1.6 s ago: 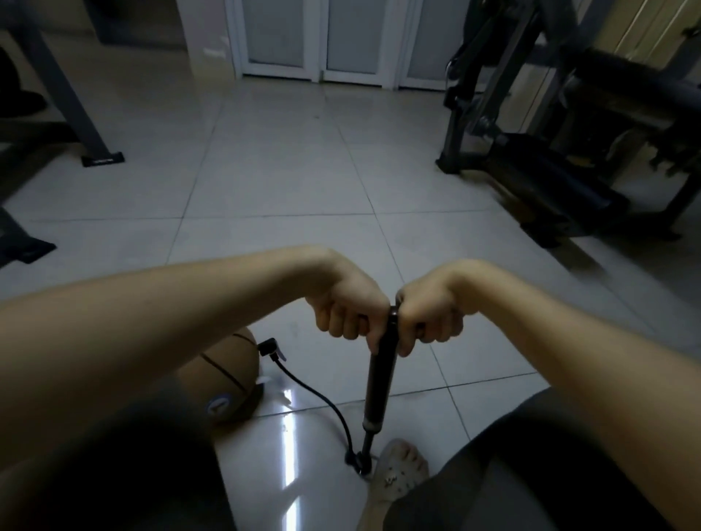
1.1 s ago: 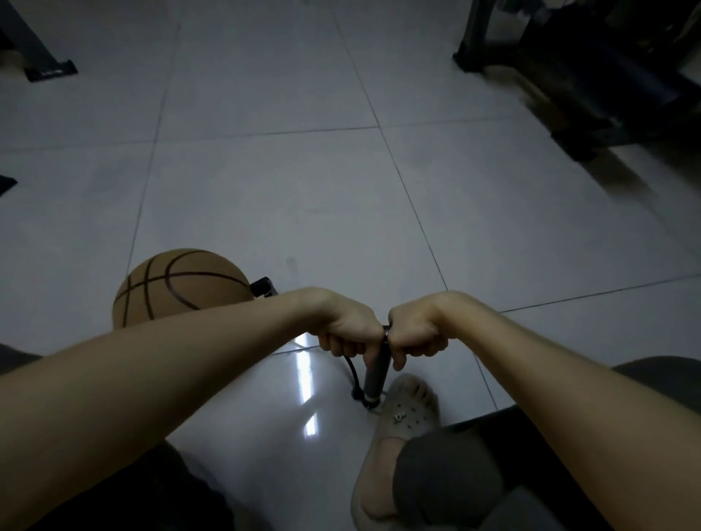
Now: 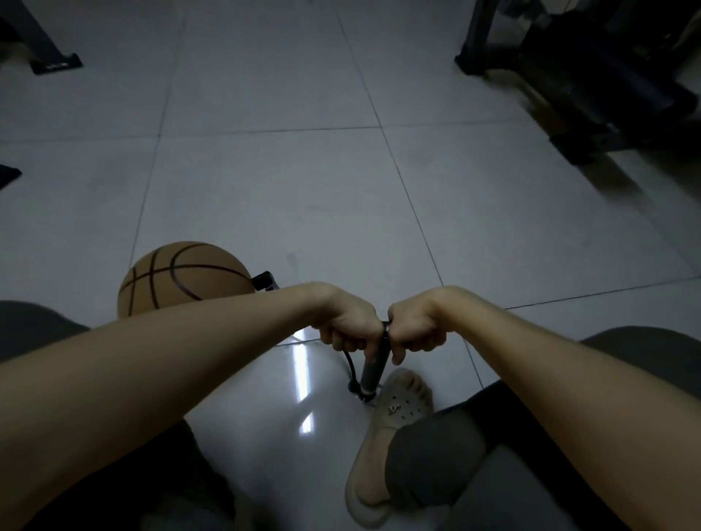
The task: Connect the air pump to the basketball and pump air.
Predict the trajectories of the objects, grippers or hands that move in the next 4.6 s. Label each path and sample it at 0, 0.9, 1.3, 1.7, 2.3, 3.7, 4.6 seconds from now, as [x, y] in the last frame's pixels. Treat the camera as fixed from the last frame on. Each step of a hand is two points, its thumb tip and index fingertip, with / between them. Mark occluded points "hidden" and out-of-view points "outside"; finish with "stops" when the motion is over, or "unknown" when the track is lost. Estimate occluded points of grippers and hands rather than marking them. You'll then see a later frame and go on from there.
black hand air pump with hose: [375, 365] [370, 355] [375, 348] [378, 340] [374, 355] [390, 300] [380, 346]
left hand: [361, 359]/[361, 348] [347, 346]/[348, 328] [355, 323]/[353, 304] [357, 322]/[360, 298] [358, 337]/[356, 317] [371, 253]/[368, 211] [362, 324]/[363, 302]
right hand: [400, 360]/[400, 357] [390, 344]/[391, 334] [396, 324]/[403, 304] [407, 327]/[411, 302] [399, 340]/[403, 328] [423, 261]/[432, 240] [409, 328]/[411, 322]

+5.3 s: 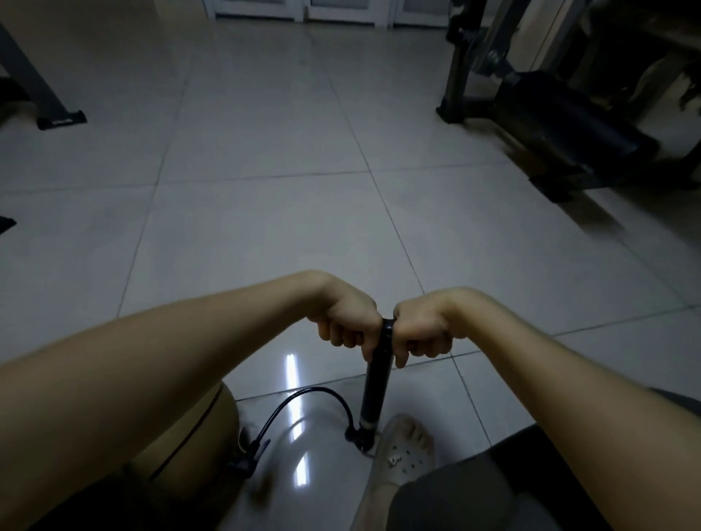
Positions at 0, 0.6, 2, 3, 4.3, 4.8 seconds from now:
black hand air pump with hose: [377, 380] [382, 366] [375, 359] [374, 348] [372, 362] [372, 391]
left hand: [356, 356]/[359, 341] [362, 330]/[363, 304] [351, 324]/[352, 294] [347, 296]/[346, 256] [353, 333]/[356, 309] [355, 374]/[356, 352]
right hand: [406, 362]/[408, 356] [416, 334]/[420, 323] [407, 327]/[408, 312] [401, 299]/[410, 260] [403, 333]/[404, 317] [399, 372]/[401, 367]

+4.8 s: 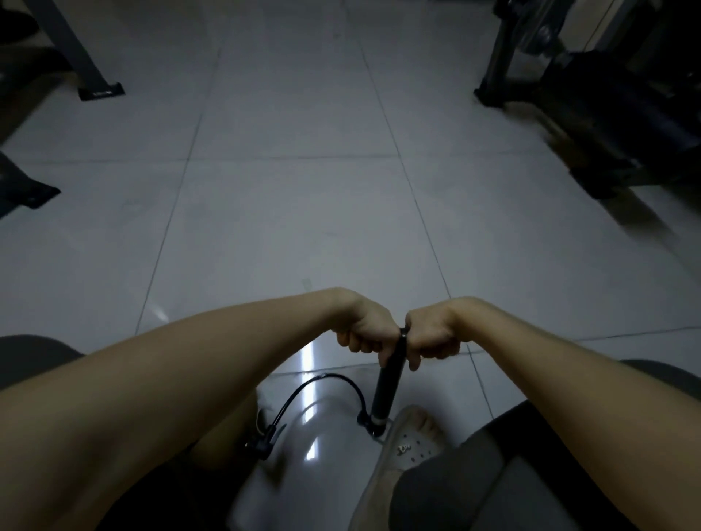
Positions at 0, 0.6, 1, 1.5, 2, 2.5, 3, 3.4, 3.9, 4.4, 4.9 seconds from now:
black hand air pump with hose: [388, 382] [396, 354] [385, 389] [405, 336] [385, 377] [396, 349] [384, 367] [380, 380] [388, 346] [382, 378] [396, 327]
left hand: [373, 364]/[375, 344] [370, 319]/[378, 293] [364, 372]/[367, 358] [377, 277]/[382, 235] [361, 358]/[365, 347] [369, 307]/[374, 278] [359, 342]/[364, 328] [357, 363]/[360, 347] [366, 308]/[366, 280] [364, 363]/[367, 347] [373, 278]/[371, 238]
right hand: [416, 366]/[418, 362] [430, 324]/[432, 306] [409, 372]/[411, 368] [433, 285]/[449, 250] [408, 361]/[408, 353] [421, 313]/[429, 284] [409, 344]/[408, 332] [403, 363]/[403, 355] [419, 312]/[422, 287] [407, 366]/[406, 359] [427, 283]/[434, 253]

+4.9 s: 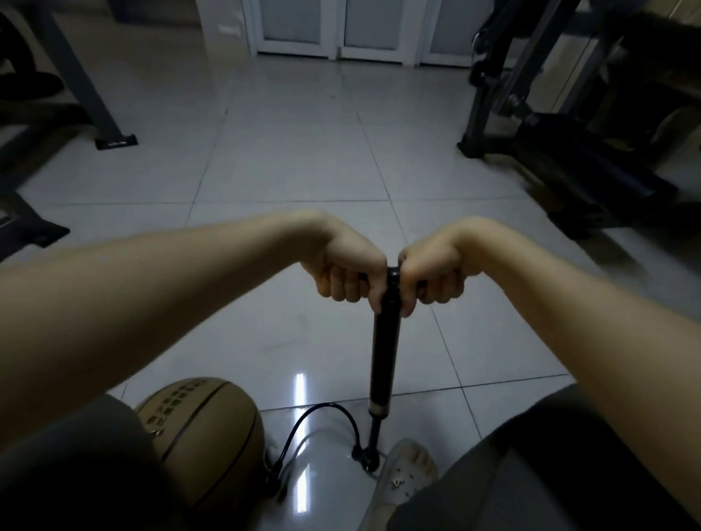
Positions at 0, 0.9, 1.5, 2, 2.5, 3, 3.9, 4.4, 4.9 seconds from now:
black hand air pump with hose: [384, 354] [387, 365] [379, 400] [394, 359] [388, 385] [384, 394] [375, 406] [390, 351] [374, 395]
left hand: [364, 309]/[362, 274] [367, 321]/[368, 289] [364, 378]/[365, 364] [378, 315]/[379, 284] [372, 355]/[376, 335] [367, 367]/[367, 344] [356, 388]/[355, 377] [371, 297]/[369, 263] [356, 371]/[355, 362]
right hand: [413, 313]/[417, 287] [412, 325]/[419, 297] [403, 380]/[403, 375] [421, 320]/[427, 302] [416, 359]/[416, 347] [407, 368]/[407, 354] [395, 387]/[390, 380] [415, 302]/[424, 273] [396, 372]/[394, 367]

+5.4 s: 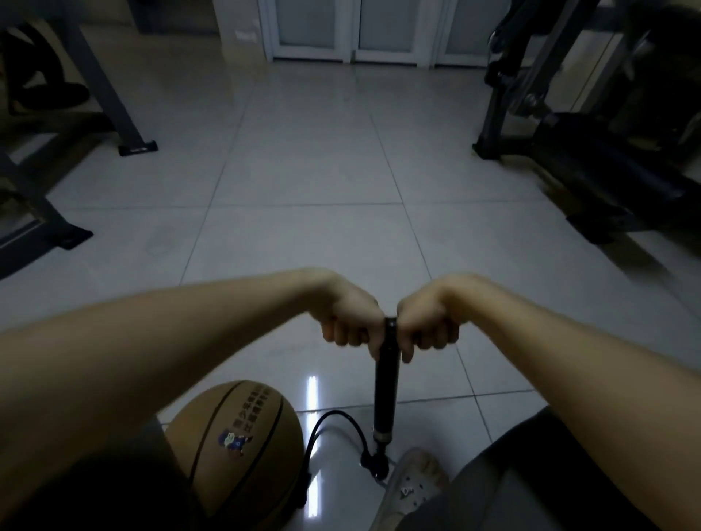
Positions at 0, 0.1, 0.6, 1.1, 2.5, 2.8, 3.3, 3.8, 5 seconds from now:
black hand air pump with hose: [386, 389] [388, 363] [377, 400] [368, 415] [385, 362] [389, 392] [393, 411] [396, 383] [388, 394]
left hand: [367, 358]/[366, 334] [368, 315]/[364, 281] [357, 372]/[357, 360] [342, 393]/[341, 379] [365, 314]/[356, 282] [367, 361]/[371, 335] [381, 389]/[383, 366] [375, 349]/[378, 321] [367, 362]/[368, 333]
right hand: [412, 360]/[413, 341] [414, 317]/[418, 289] [397, 372]/[395, 360] [386, 388]/[385, 375] [404, 315]/[414, 284] [414, 363]/[415, 346] [421, 391]/[422, 385] [426, 354]/[429, 335] [418, 364]/[420, 342]

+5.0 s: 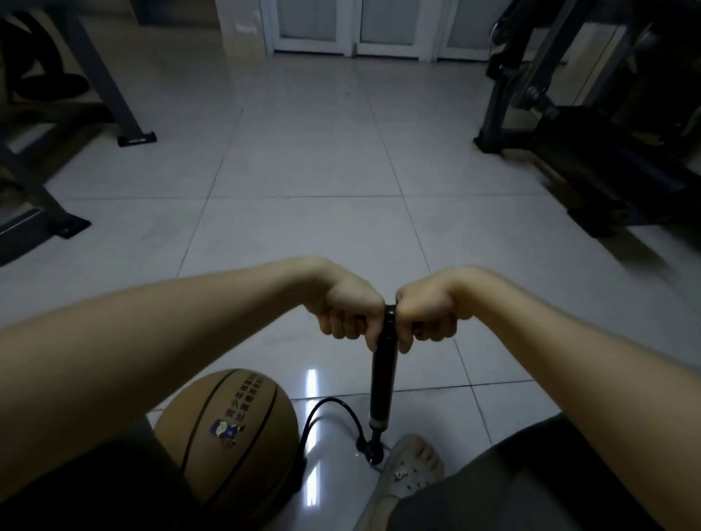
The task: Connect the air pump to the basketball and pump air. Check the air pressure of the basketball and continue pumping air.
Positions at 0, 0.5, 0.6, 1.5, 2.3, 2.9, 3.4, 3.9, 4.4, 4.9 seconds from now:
black hand air pump with hose: [382, 378] [378, 408] [379, 407] [377, 400] [379, 430] stops
orange basketball: [227, 441] [227, 441] [227, 441] [227, 441] [227, 441] [222, 475] [227, 470] [233, 451] stops
left hand: [361, 345]/[362, 316] [359, 394]/[360, 379] [359, 394]/[362, 380] [357, 381]/[359, 374] [297, 393]/[296, 375] [204, 460]/[201, 418] [203, 446]/[202, 413] [210, 388]/[201, 350] [372, 391]/[362, 350] [376, 421]/[369, 394]
right hand: [412, 348]/[414, 326] [401, 390]/[402, 386] [402, 392]/[404, 388] [400, 381]/[399, 379] [295, 397]/[313, 367] [213, 452]/[224, 414] [212, 442]/[227, 408] [205, 387]/[235, 339] [382, 393]/[404, 358] [402, 437]/[428, 408]

